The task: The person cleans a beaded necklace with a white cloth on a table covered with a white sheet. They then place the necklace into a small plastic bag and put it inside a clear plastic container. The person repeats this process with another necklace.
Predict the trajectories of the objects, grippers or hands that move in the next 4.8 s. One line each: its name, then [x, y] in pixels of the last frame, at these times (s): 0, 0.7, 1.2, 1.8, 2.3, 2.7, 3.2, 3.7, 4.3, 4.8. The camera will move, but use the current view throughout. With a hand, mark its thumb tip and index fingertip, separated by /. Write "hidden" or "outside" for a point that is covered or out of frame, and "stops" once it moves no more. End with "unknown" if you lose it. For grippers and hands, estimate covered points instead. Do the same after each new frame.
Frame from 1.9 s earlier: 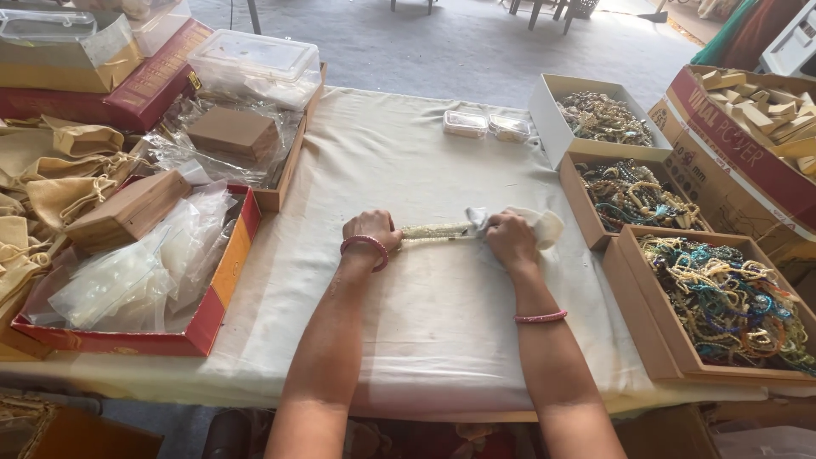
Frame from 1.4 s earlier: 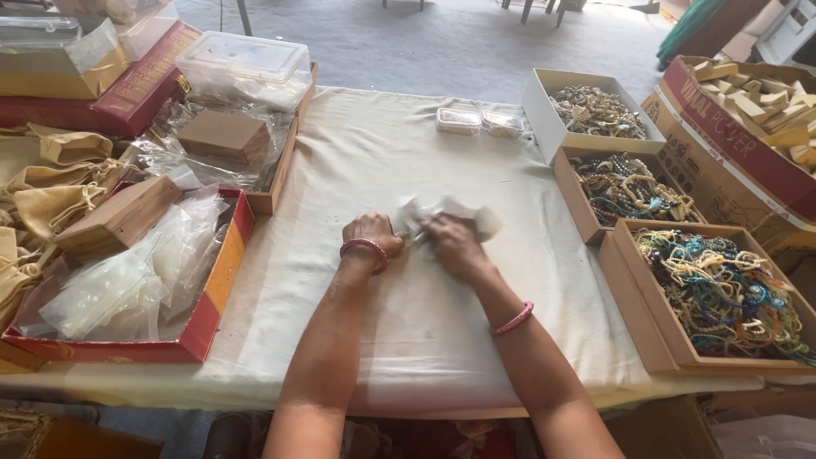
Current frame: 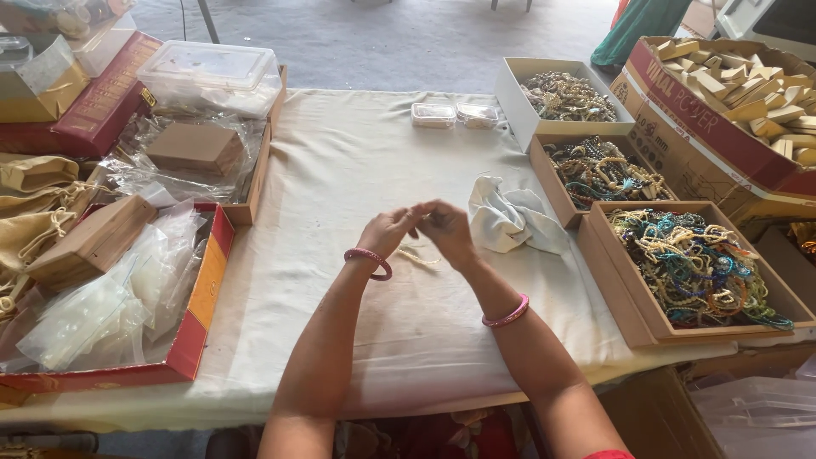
cream beaded necklace: [413, 252] [396, 211] [410, 225] [396, 208] [410, 228] [411, 225] [406, 219] [412, 225] [419, 224] [433, 214]
left hand: [415, 205]/[416, 213] [402, 224]/[391, 200] [415, 223]/[415, 228] [392, 195]/[396, 196] [412, 227]/[414, 225] [414, 229]/[415, 230] [414, 219]/[414, 214] [414, 221]/[412, 223] [409, 221]/[408, 204] [339, 220]/[324, 195]
right hand: [415, 219]/[415, 210] [409, 229]/[406, 221] [418, 216]/[418, 212] [408, 228]/[408, 218] [415, 227]/[417, 222] [418, 222]/[407, 196] [415, 209]/[402, 212] [425, 207]/[413, 211] [430, 212]/[414, 209] [441, 198]/[426, 197]

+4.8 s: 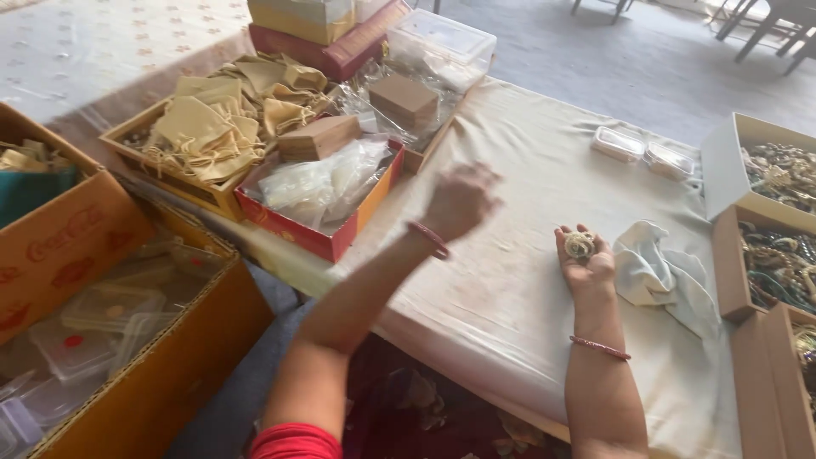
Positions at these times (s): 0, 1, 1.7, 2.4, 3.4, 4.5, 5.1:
cream beaded necklace: [579, 245] [581, 240] [581, 239] [580, 248] [586, 242] [543, 244] [535, 249]
small clear plastic bag: hidden hidden hidden [417, 230] hidden [523, 234] [523, 234]
larger translucent plastic bag: hidden [351, 164] [354, 165] [386, 140] [532, 236] [364, 113] [361, 167]
left hand: [501, 204]/[499, 179] [341, 191]/[316, 164] [332, 174]/[327, 156] [360, 105]/[357, 105] [521, 210]/[519, 203] [365, 113]/[334, 74] [328, 122]/[331, 111]
right hand: [595, 234]/[580, 226] [606, 231]/[584, 222] [605, 231]/[583, 222] [602, 237]/[582, 231] [612, 225]/[590, 221] [549, 222]/[535, 227] [539, 226]/[527, 229]

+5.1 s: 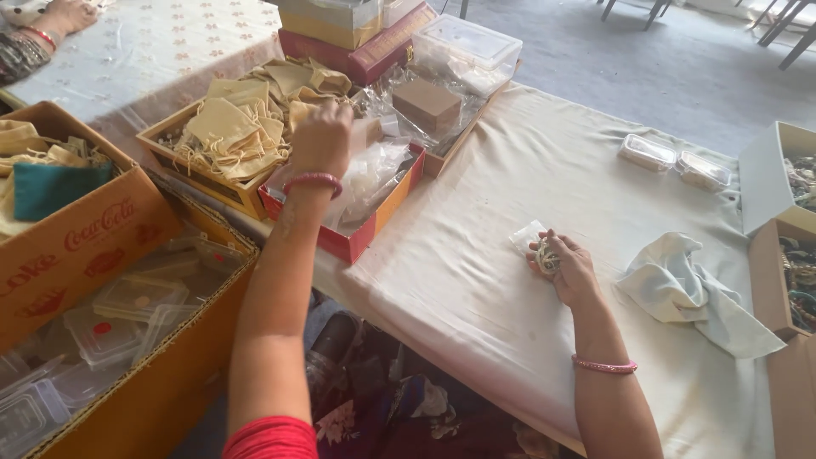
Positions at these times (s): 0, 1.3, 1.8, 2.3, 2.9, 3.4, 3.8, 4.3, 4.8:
cream beaded necklace: [547, 256] [573, 254] [579, 256] [590, 264] [583, 269] [575, 266] [583, 268] [584, 270] [577, 277]
small clear plastic bag: [528, 237] [528, 237] [548, 253] [564, 251] [584, 248] [591, 237] [594, 237] [588, 235] [577, 253]
left hand: [341, 124]/[344, 114] [416, 174]/[391, 139] [545, 258]/[527, 232] [533, 204]/[528, 197] [575, 245]/[584, 231] [570, 235]/[580, 224] [576, 240]/[587, 223] [575, 239]/[575, 227] [553, 297]/[597, 233]
right hand: [552, 233]/[540, 236] [593, 235]/[574, 235] [607, 240]/[586, 238] [614, 245]/[594, 244] [591, 243]/[591, 246] [582, 241]/[584, 246] [589, 241]/[591, 247] [588, 242]/[587, 246] [574, 255]/[573, 254]

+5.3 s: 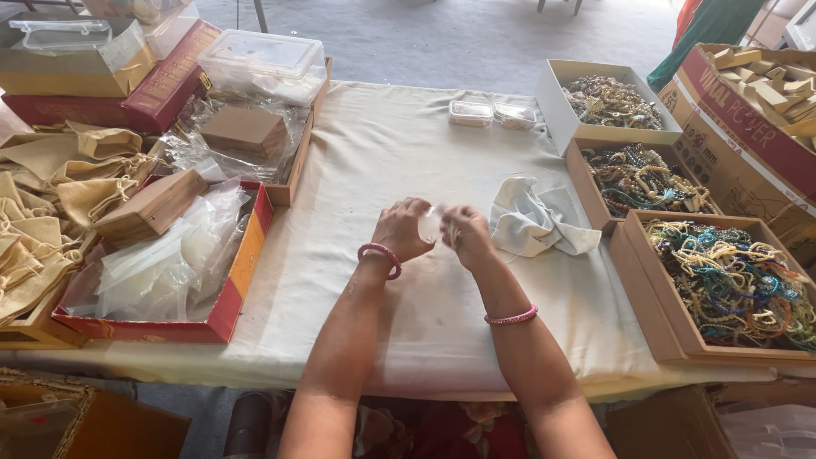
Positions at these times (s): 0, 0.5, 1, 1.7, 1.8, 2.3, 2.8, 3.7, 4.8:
cream beaded necklace: [454, 232] [452, 209] [435, 213] [439, 223] [433, 220] [442, 212] [437, 211] [431, 218] [421, 212]
left hand: [433, 243]/[432, 209] [449, 239]/[427, 209] [442, 229]/[421, 201] [435, 228]/[430, 200] [437, 228]/[428, 199] [448, 234]/[429, 182] [427, 199]/[427, 201] [423, 199]/[424, 201] [413, 192]/[418, 197]
right hand: [443, 206]/[449, 212] [445, 207]/[451, 194] [434, 203]/[430, 201] [428, 222]/[433, 212] [427, 221]/[426, 212] [441, 211]/[449, 198] [446, 210]/[441, 197] [437, 206]/[435, 203] [431, 217]/[433, 204]

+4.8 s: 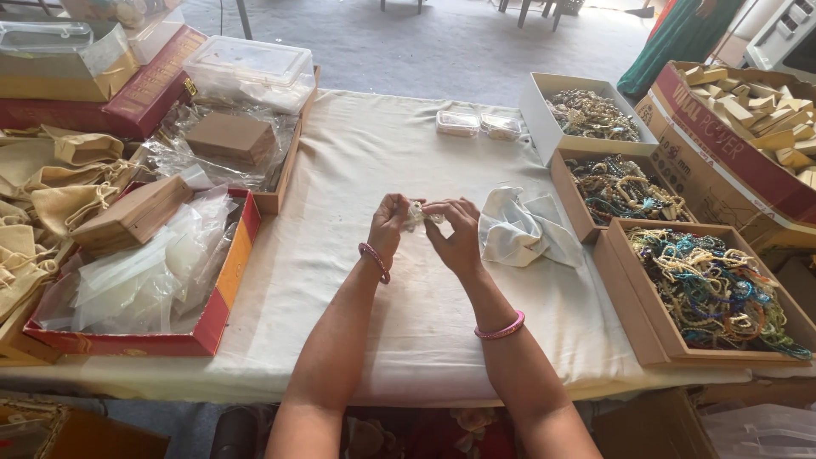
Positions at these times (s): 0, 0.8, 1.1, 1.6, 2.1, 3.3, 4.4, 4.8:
cream beaded necklace: [414, 217] [426, 212] [423, 214] [420, 226] [418, 237] [421, 225] [432, 243] [428, 247]
white cleaning cloth: [523, 229] [523, 229] [523, 229] [523, 229] [523, 229] [523, 229] [450, 206] [438, 231]
small clear plastic bag: [416, 215] [425, 212] [422, 212] [420, 222] [419, 233] [421, 219] [429, 239] [426, 246]
left hand: [406, 197]/[411, 202] [407, 195]/[410, 201] [409, 197]/[411, 201] [411, 199]/[414, 204] [415, 202]/[417, 205] [416, 208]/[411, 211] [414, 235]/[401, 210] [411, 239]/[404, 212]
right hand: [425, 221]/[427, 208] [420, 224]/[446, 191] [419, 223]/[424, 207] [430, 209]/[432, 195] [416, 224]/[425, 214] [473, 204]/[489, 183] [463, 215]/[465, 206] [445, 243]/[439, 236]

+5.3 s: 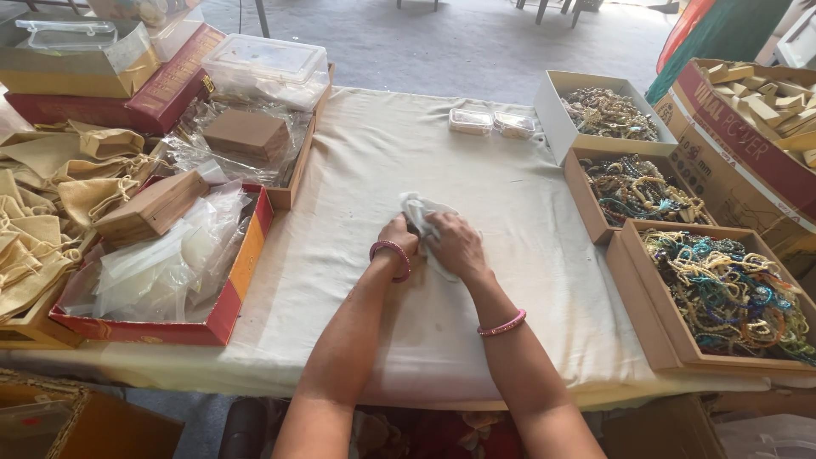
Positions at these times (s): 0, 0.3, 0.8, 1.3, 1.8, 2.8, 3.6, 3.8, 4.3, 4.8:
cream beaded necklace: [442, 237] [445, 232] [429, 238] [413, 237] [398, 237] [405, 243] [453, 223] [436, 230] [437, 256] [443, 247]
white cleaning cloth: [430, 222] [478, 212] [431, 225] [545, 243] stops
small clear plastic bag: [442, 235] [445, 230] [429, 238] [413, 235] [397, 233] [403, 241] [454, 223] [436, 230] [438, 256] [444, 247]
beige drawstring pouch: hidden hidden hidden hidden hidden [42, 131] [426, 218] [418, 216] [434, 231] [431, 227]
left hand: [413, 235]/[411, 220] [429, 227]/[429, 210] [418, 240]/[423, 237] [419, 218]/[417, 209] [333, 158]/[327, 150] [19, 140]/[9, 137] [426, 233]/[427, 222] [416, 230]/[418, 213] [422, 232]/[433, 220] [432, 233]/[431, 225]
right hand: [424, 236]/[423, 217] [485, 216]/[484, 206] [434, 232]/[434, 219] [429, 222]/[439, 196] [448, 204]/[452, 203] [395, 250]/[406, 213] [449, 222]/[456, 209] [434, 236]/[443, 219] [439, 247]/[431, 240] [450, 235]/[445, 233]

